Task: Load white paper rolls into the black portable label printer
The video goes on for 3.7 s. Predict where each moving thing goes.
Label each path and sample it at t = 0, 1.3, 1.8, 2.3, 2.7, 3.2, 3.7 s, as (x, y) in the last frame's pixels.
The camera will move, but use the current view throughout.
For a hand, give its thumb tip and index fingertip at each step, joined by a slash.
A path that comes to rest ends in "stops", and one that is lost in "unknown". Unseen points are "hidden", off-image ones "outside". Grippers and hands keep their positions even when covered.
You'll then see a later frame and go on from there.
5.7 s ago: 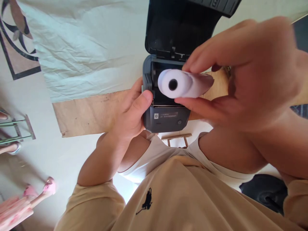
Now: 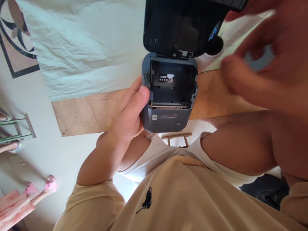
thin white paper roll with wide black core: (210, 55) (210, 55) (209, 66) (185, 72) (169, 86) (169, 93) hidden
right hand: (216, 67)/(209, 30) (205, 77)/(191, 50) (202, 74)/(189, 53) (188, 79)/(175, 57) (191, 81)/(185, 80) unknown

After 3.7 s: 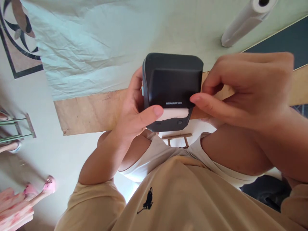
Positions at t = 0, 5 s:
thick white paper roll with narrow core: (246, 22) (183, 71)
left hand: (155, 112)/(158, 77) (154, 79)/(165, 76)
right hand: (186, 94)/(212, 98) (194, 73)/(184, 74)

